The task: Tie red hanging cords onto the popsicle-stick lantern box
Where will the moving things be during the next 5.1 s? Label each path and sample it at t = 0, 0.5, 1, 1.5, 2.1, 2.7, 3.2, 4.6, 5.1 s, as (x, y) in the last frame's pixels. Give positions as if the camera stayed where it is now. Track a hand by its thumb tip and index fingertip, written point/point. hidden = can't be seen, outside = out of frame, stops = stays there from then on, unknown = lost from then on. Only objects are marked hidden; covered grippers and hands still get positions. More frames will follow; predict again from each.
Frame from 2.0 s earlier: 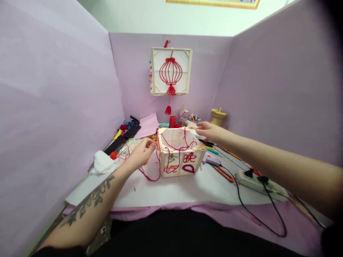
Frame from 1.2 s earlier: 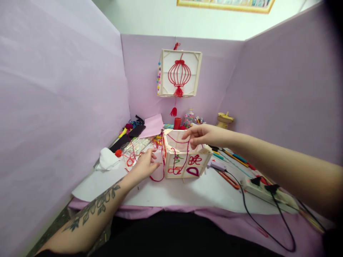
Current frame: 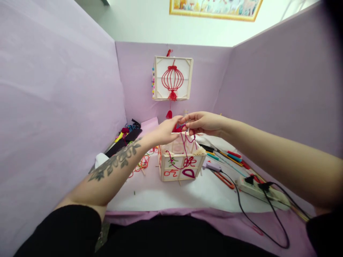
popsicle-stick lantern box: (181, 158) (181, 158) (181, 158) (181, 158) (181, 158) (181, 158) (183, 160) (183, 164) (182, 165)
red hanging cords: (185, 139) (189, 130) (186, 123) (186, 111) (189, 112) (187, 127) (185, 134) (186, 145) (187, 146)
left hand: (178, 134)/(183, 120) (179, 124)/(183, 118) (183, 124)/(184, 120) (183, 123)/(183, 119) (180, 122)/(184, 116) (182, 121)/(186, 115) (179, 120)/(178, 114) (159, 151)/(155, 151) (150, 142)/(147, 142)
right hand: (184, 128)/(181, 123) (187, 112)/(186, 109) (182, 104)/(181, 100) (190, 78)/(190, 78) (193, 84)/(192, 85) (182, 121)/(188, 117) (184, 120)/(186, 117) (183, 138)/(186, 140) (190, 140)/(191, 142)

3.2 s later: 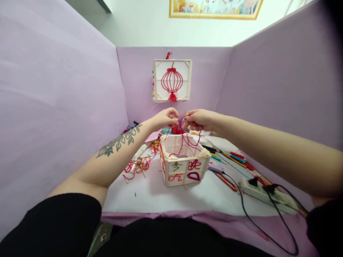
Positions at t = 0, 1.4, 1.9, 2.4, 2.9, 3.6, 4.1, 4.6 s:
red hanging cords: (185, 135) (186, 146) (188, 148) (192, 148) (195, 140) (195, 123) (187, 113) (186, 107)
left hand: (179, 122)/(178, 116) (159, 153)/(156, 153) (151, 144)/(148, 144) (158, 141)/(155, 144) (162, 129)/(162, 134) (183, 110)/(182, 108) (190, 87)/(191, 84) (181, 85)/(180, 81)
right hand: (184, 122)/(186, 119) (183, 140)/(187, 141) (191, 141)/(192, 143) (193, 141)/(196, 140) (202, 124)/(209, 125) (193, 108)/(200, 109) (187, 89)/(190, 85) (184, 74)/(187, 71)

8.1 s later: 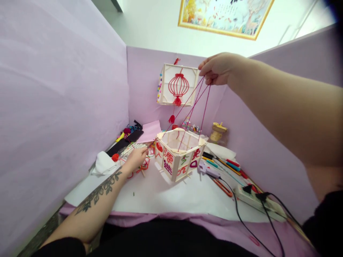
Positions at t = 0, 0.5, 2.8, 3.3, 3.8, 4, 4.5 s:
red hanging cords: (195, 109) (196, 108) (181, 119) (182, 120) (183, 120) stops
left hand: (147, 152)/(146, 157) (146, 151)/(146, 156) (150, 167)/(148, 170) (154, 151)/(150, 156) (154, 156)/(150, 160) (152, 156)/(149, 160) (151, 155)/(148, 159)
right hand: (201, 77)/(204, 68) (200, 77)/(202, 68) (174, 91)/(177, 89) (174, 91)/(179, 90) stops

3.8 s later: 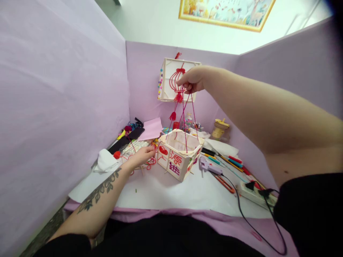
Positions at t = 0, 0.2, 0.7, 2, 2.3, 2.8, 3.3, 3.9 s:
red hanging cords: (184, 116) (184, 117) (186, 116) (194, 112) stops
left hand: (155, 153)/(152, 157) (154, 153)/(151, 157) (153, 153)/(150, 156) (154, 147)/(152, 152) (155, 142)/(155, 146) (159, 145)/(157, 148) (144, 153)/(147, 146) (157, 144)/(155, 147)
right hand: (176, 87)/(181, 82) (174, 88)/(182, 83) (177, 89)/(181, 82) (192, 86)/(195, 81) (193, 90)/(200, 86) (194, 89)/(197, 86) (196, 85)/(198, 89) (195, 86)/(197, 87)

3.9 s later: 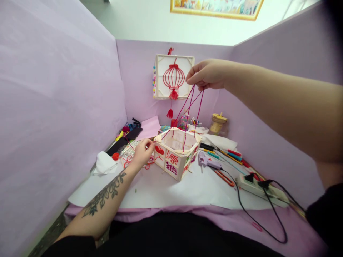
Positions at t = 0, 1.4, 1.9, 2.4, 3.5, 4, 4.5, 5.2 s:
red hanging cords: (190, 111) (187, 143) (187, 143) (187, 142) (186, 142) (186, 141) (185, 145) (187, 152)
orange thread snips: (223, 178) (223, 178) (223, 178) (223, 178) (218, 174) (235, 165) (180, 130) (149, 141)
left hand: (154, 143)/(153, 147) (155, 146)/(152, 145) (154, 147)/(151, 144) (155, 147)/(152, 144) (153, 147)/(151, 146) (151, 144)/(151, 147) (152, 145)/(151, 145) (149, 148)/(147, 147)
right hand: (187, 82)/(190, 82) (202, 186)/(197, 185) unknown

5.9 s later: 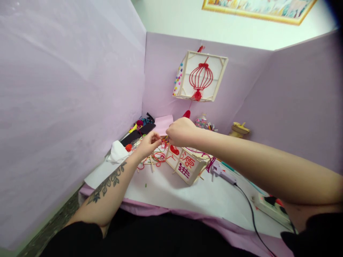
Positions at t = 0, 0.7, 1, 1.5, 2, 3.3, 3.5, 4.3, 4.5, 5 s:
popsicle-stick lantern box: (187, 159) (187, 159) (187, 159) (187, 159) (187, 159) (191, 154) (194, 157) stops
red hanging cords: (205, 156) (205, 156) (206, 156) (206, 148) (206, 148) (197, 138) (198, 136) (220, 143) (219, 139) (218, 138)
orange thread snips: (166, 136) (166, 136) (166, 135) (176, 119) (204, 195) (210, 195) stops
left hand: (164, 142)/(160, 140) (163, 142)/(159, 140) (163, 142)/(159, 139) (153, 143)/(156, 140) (166, 143)/(166, 141) (177, 157)/(175, 160) (177, 158)/(174, 161) (217, 141)/(216, 142) (215, 138)/(216, 137) (219, 143)/(215, 136)
right hand: (171, 138)/(173, 138) (171, 138)/(173, 137) (171, 137)/(174, 135) (178, 120)/(182, 121) (209, 199)/(202, 191) (208, 150)/(201, 150) (207, 138)/(201, 138) (222, 146)/(220, 139) (223, 143)/(221, 145) (218, 147)/(216, 142)

